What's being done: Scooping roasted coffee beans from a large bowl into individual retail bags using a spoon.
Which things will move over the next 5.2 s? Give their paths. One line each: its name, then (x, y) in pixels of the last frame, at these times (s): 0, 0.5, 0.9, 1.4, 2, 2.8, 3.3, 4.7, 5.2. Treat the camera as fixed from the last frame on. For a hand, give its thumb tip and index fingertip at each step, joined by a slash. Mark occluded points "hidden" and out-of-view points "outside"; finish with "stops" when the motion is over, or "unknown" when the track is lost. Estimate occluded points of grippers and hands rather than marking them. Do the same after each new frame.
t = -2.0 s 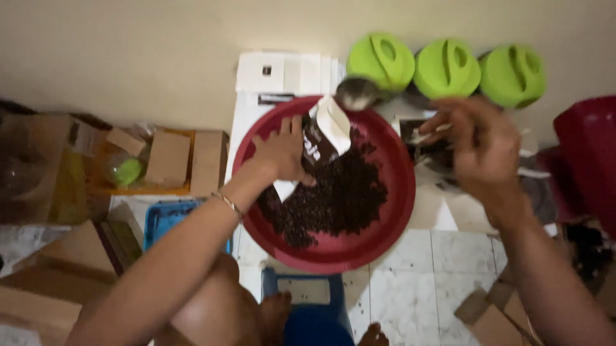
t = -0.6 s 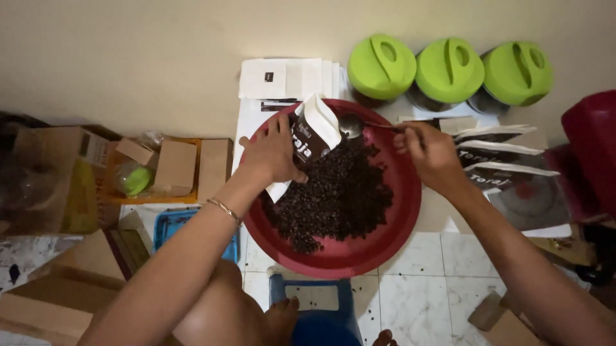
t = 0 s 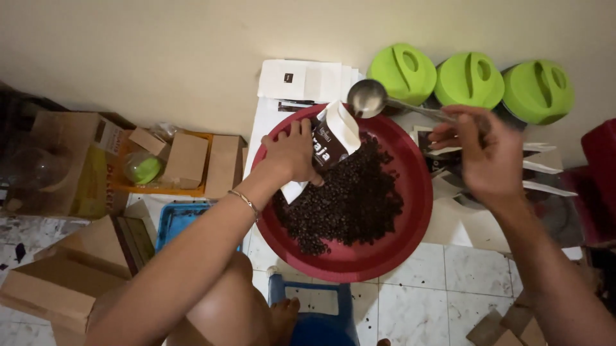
brown and white Toraja coffee bag: (326, 146) (313, 121) (325, 112) (312, 119) (317, 138) (326, 129) (341, 111) (337, 146) (334, 148)
long-handled metal spoon: (398, 104) (395, 113) (371, 130) (368, 131) (386, 115) (408, 77) (401, 136) (419, 129) (424, 117)
left hand: (323, 187)/(305, 122) (317, 165)/(298, 102) (335, 152)/(307, 88) (317, 159)/(293, 98) (314, 179)/(299, 115) (328, 166)/(306, 106) (334, 146)/(320, 88) (325, 184)/(331, 109) (328, 186)/(333, 107)
right hand: (460, 116)/(443, 112) (442, 125)/(433, 117) (393, 136)/(389, 130) (397, 133)/(389, 128) (437, 116)/(421, 115) (470, 101)/(453, 94) (419, 147)/(415, 136) (464, 130)/(446, 127) (485, 131)/(461, 123)

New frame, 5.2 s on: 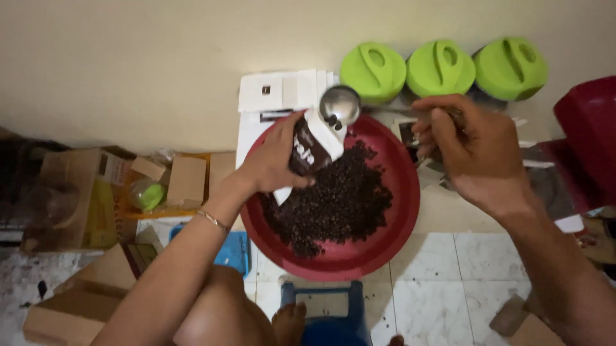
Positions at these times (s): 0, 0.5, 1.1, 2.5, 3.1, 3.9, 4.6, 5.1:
brown and white Toraja coffee bag: (310, 150) (292, 131) (297, 114) (341, 152) (341, 149) (308, 105) (347, 114) (362, 116)
long-handled metal spoon: (379, 108) (387, 107) (354, 134) (407, 128) (408, 123) (421, 141) (384, 165) (385, 167)
left hand: (310, 187)/(303, 111) (309, 166)/(273, 97) (319, 163)/(272, 87) (335, 191)/(329, 137) (339, 186)/(332, 131) (317, 140)/(293, 85) (354, 147)/(336, 89) (362, 154)/(343, 88)
right hand: (436, 113)/(415, 108) (434, 107)/(420, 102) (376, 142)/(367, 136) (466, 158)/(444, 143) (468, 159)/(446, 140) (470, 162)/(455, 151) (408, 174)/(401, 169) (417, 172)/(405, 169)

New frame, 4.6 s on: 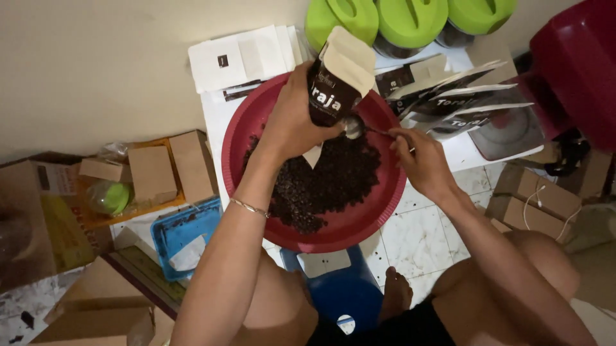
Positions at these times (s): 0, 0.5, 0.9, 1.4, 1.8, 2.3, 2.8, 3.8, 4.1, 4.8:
brown and white Toraja coffee bag: (335, 88) (351, 87) (306, 83) (341, 109) (337, 103) (288, 76) (317, 75) (335, 87) (330, 88) (316, 133)
long-handled metal spoon: (374, 131) (376, 132) (406, 101) (422, 66) (417, 58) (406, 99) (381, 114) (376, 146) (381, 143) (426, 100)
left hand: (349, 125)/(317, 60) (356, 129)/(324, 58) (324, 117)/(282, 62) (342, 144)/(328, 77) (346, 142)/(324, 71) (321, 111)/(267, 55) (345, 111)/(292, 50) (353, 131)/(313, 62) (348, 132)/(310, 63) (309, 168)/(297, 103)
right hand: (400, 137)/(390, 131) (408, 133)/(395, 130) (475, 103)/(449, 100) (495, 83)/(471, 78) (481, 88)/(457, 75) (446, 110)/(438, 105) (396, 130)/(389, 120) (385, 149)/(380, 156) (409, 135)/(401, 143) (500, 86)/(477, 110)

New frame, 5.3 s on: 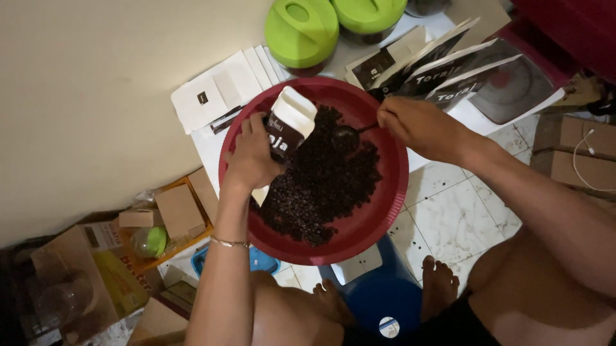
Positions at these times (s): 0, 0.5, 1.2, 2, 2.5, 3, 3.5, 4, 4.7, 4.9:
brown and white Toraja coffee bag: (284, 134) (295, 132) (305, 124) (307, 138) (277, 109) (281, 102) (287, 110) (289, 116) (305, 132) (290, 119)
long-handled metal spoon: (366, 129) (365, 131) (367, 130) (383, 79) (377, 55) (335, 100) (381, 123) (389, 134) (344, 86) (355, 60)
left hand: (282, 175)/(264, 120) (294, 172)/(275, 116) (312, 166)/(284, 106) (307, 180)/(289, 116) (300, 143)/(259, 88) (303, 139)/(255, 80) (306, 152)/(264, 89) (306, 160)/(268, 96) (314, 172)/(287, 107) (304, 160)/(269, 102)
right hand: (379, 110)/(384, 126) (378, 115)/(385, 129) (375, 115)/(383, 123) (452, 68)/(441, 91) (449, 77)/(432, 76) (362, 115)/(342, 106) (396, 139)/(391, 133) (421, 125)/(412, 130) (425, 121)/(409, 95) (445, 97)/(427, 78)

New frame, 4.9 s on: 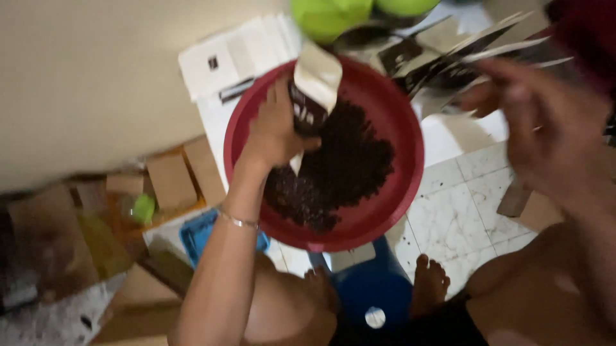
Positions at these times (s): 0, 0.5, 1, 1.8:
brown and white Toraja coffee bag: (311, 98) (311, 89) (308, 105) (299, 81)
long-handled metal spoon: (405, 40) (372, 142) (385, 119) (414, 81)
left hand: (320, 144)/(291, 77) (325, 130)/(281, 62) (314, 153)/(283, 80) (315, 131)/(263, 62)
right hand: (502, 95)/(482, 72) (403, 134)/(394, 136) (437, 108)/(422, 110) (509, 82)/(485, 91)

